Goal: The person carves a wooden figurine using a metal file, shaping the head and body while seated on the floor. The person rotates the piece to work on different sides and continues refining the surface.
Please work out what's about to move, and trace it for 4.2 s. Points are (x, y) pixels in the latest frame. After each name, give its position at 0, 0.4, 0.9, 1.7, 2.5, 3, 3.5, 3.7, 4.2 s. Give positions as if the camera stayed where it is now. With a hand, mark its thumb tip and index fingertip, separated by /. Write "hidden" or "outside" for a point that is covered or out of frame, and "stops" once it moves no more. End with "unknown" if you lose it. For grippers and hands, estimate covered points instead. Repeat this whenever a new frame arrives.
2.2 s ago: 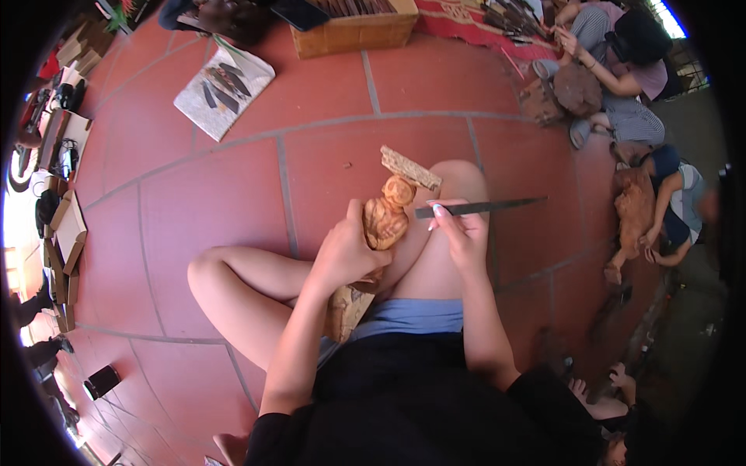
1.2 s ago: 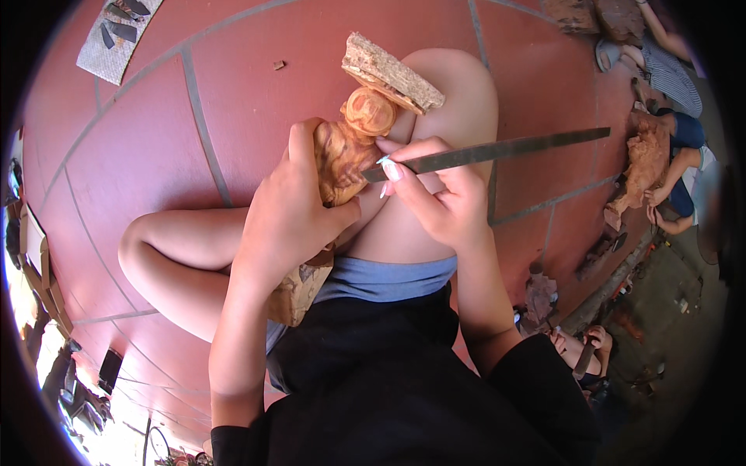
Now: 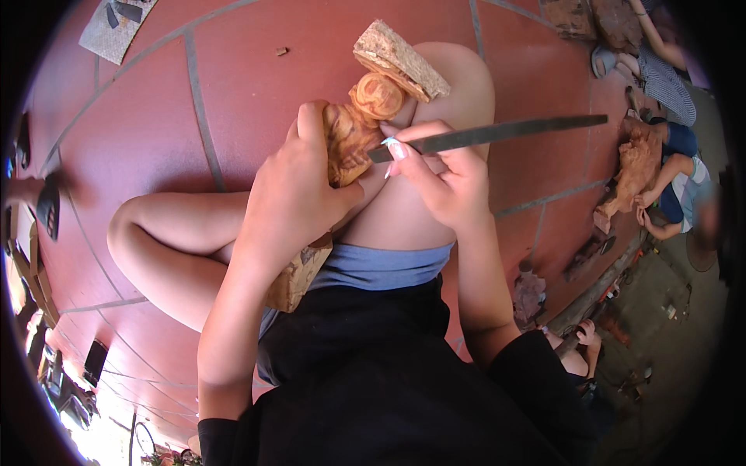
long flat metal file: (488, 133) (505, 128) (491, 127) (484, 113) (534, 134) (418, 42) (313, 71) (377, 36) (353, 55)
left hand: (348, 180)/(324, 110) (355, 179)/(322, 125) (362, 177)/(324, 125) (371, 173)/(330, 120) (348, 185)/(331, 131) (349, 190)/(337, 122) (348, 184)/(328, 140) (347, 185)/(327, 143) (348, 189)/(329, 134)
right hand: (403, 145)/(398, 138) (416, 136)/(410, 128) (411, 142)/(403, 139) (395, 140)/(395, 133) (437, 130)/(439, 122) (371, 130)/(383, 115) (354, 136)/(363, 124) (355, 127)/(370, 116) (364, 138)/(366, 123)

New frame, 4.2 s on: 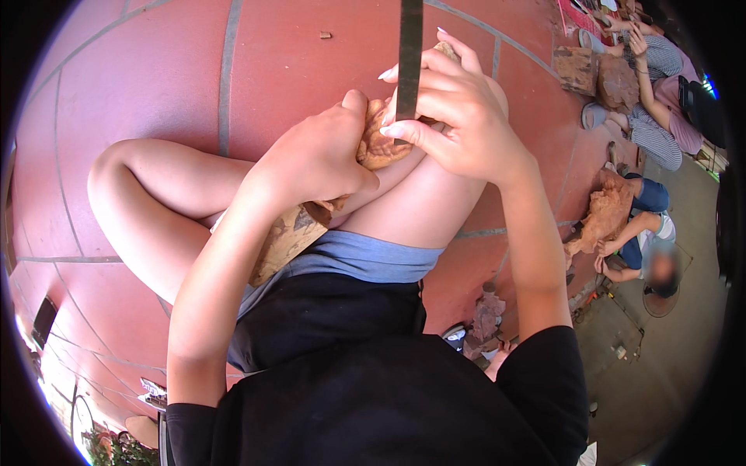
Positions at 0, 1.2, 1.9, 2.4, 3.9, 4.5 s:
carved wooden figurine: (366, 156) (367, 155) (367, 154) (366, 159) (344, 148) (337, 163)
long flat metal file: (410, 56) (437, 46) (452, 49) (402, 54) (566, 153) (506, 208)
left hand: (360, 176)/(352, 122) (361, 174)/(347, 129) (359, 174)/(349, 128) (361, 176)/(348, 130) (356, 182)/(362, 112) (347, 186)/(331, 111)
right hand: (397, 130)/(403, 117) (393, 109)/(426, 111) (399, 117)/(408, 113) (386, 128)/(419, 132) (516, 138)/(506, 123) (420, 182)/(421, 176)

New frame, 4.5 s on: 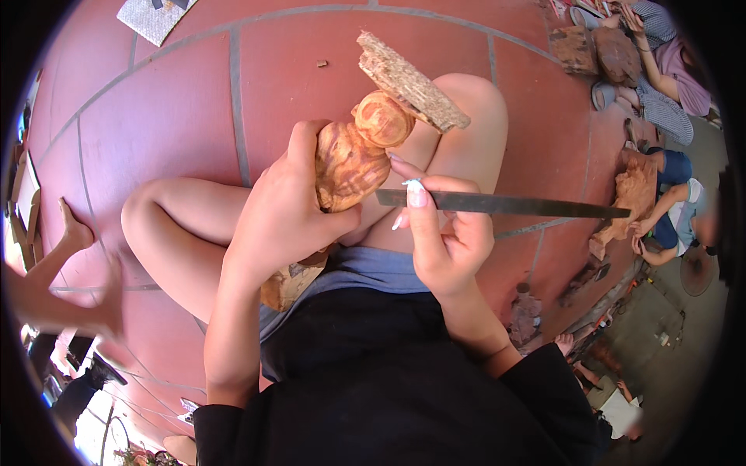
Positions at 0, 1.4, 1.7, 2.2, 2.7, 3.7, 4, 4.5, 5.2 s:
carved wooden figurine: (340, 184) (366, 183) (361, 182) (334, 154) (191, 164) (281, 224) (285, 228) (285, 228) (170, 254)
long flat metal file: (504, 205) (499, 185) (497, 182) (544, 183) (421, 143) (360, 188) (371, 178) (372, 194) (539, 170)
left hand: (353, 204)/(329, 138) (366, 197)/(353, 136) (366, 193)/(347, 142) (361, 171)/(329, 97) (137, 160)/(151, 129) (311, 293)/(251, 227) (326, 300)/(251, 230) (333, 310)/(257, 225) (134, 264)/(150, 183)
right hand: (415, 192)/(415, 187) (430, 178)/(430, 169) (424, 177)/(426, 167) (497, 163)/(497, 150) (342, 115)/(310, 101) (287, 225)/(291, 216) (292, 216)/(298, 210) (286, 236)/(290, 227) (484, 158)/(431, 135)

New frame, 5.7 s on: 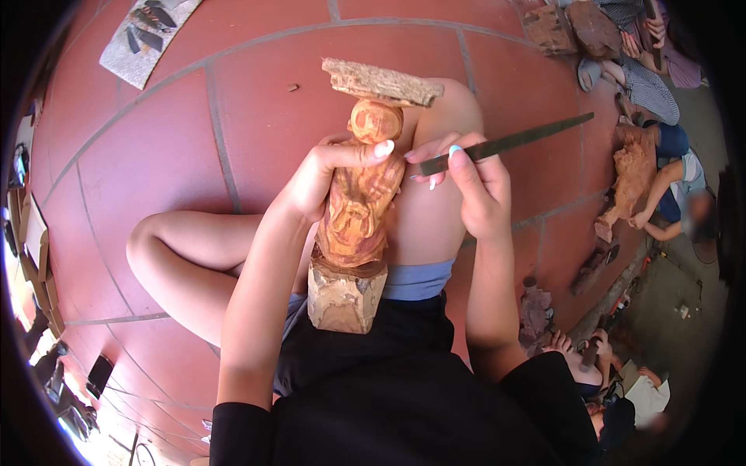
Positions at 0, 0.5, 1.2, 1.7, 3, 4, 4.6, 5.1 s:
carved wooden figurine: (359, 200) (363, 189) (371, 188) (372, 192) (374, 199) (375, 205) (370, 203) (353, 199)
long flat metal file: (505, 143) (488, 148) (487, 132) (496, 128) (484, 118) (484, 104) (502, 124) (549, 151)
left hand: (385, 140)/(395, 155) (393, 140)/(389, 148) (407, 136)/(391, 144) (393, 115)/(390, 150) (409, 124)/(388, 159) (408, 119)/(384, 160) (395, 119)/(384, 161) (379, 149)/(378, 153)
right hand: (454, 152)/(439, 164) (419, 172)/(417, 174) (423, 162)/(417, 161) (427, 157)/(425, 157) (420, 171)/(421, 165) (415, 167)/(418, 152) (416, 169)/(422, 158) (496, 169)/(514, 130)

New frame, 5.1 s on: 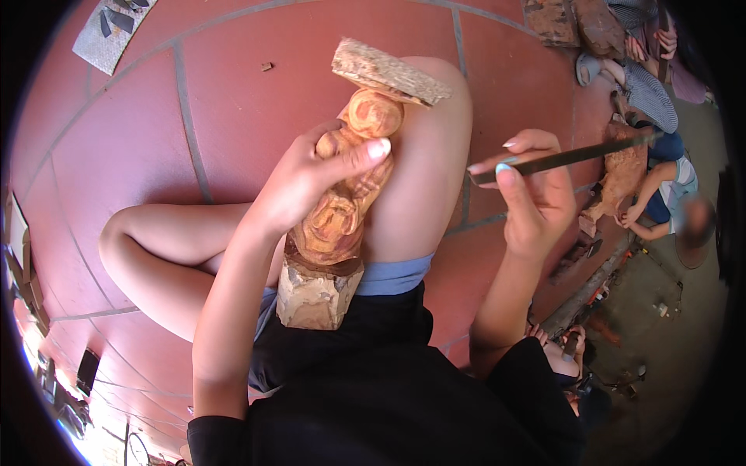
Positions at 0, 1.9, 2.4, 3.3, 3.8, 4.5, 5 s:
carved wooden figurine: (344, 192) (313, 220) (322, 170) (334, 154) (338, 151) stops
long flat metal file: (562, 158) (542, 215) (465, 132) (473, 159) (481, 152) stops
left hand: (377, 140)/(371, 140) (345, 262)/(330, 147) (350, 184)/(326, 101) (364, 169)/(345, 98) (362, 161)/(349, 103) (365, 159)/(353, 103) (362, 166)/(350, 99)
right hand: (504, 170)/(527, 131) (577, 222)/(551, 200) (480, 133)/(436, 124) (403, 159)/(406, 141) (414, 145)/(414, 143) (416, 134)/(409, 137) (419, 135)/(411, 138)

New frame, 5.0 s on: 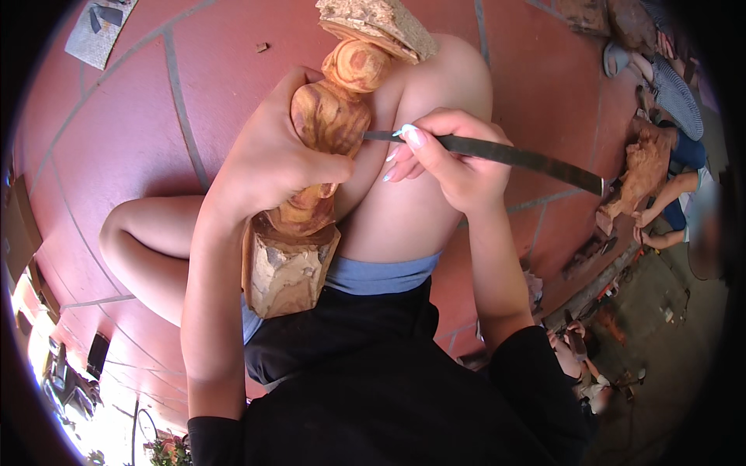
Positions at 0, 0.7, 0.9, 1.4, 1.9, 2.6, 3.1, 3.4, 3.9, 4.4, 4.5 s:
long flat metal file: (487, 150) (476, 150) (478, 149) (492, 157) (492, 138) (502, 95) (502, 108) (499, 97) (509, 108) stops
left hand: (346, 166)/(336, 86) (348, 167)/(341, 87) (344, 165)/(337, 89) (343, 170)/(330, 86) (355, 166)/(337, 93) (355, 164)/(335, 96) (353, 165)/(335, 88) (354, 165)/(335, 91) (375, 152)/(333, 96) (356, 159)/(333, 94) (352, 161)/(333, 92)
right hand: (412, 132)/(403, 134) (410, 132)/(400, 133) (411, 132)/(397, 131) (407, 143)/(399, 143) (427, 125)/(405, 102) (382, 124)/(381, 120) (382, 121)/(383, 117) (377, 121)/(380, 120) (380, 119)/(385, 120) (388, 110)/(389, 113) (390, 112)/(391, 115)

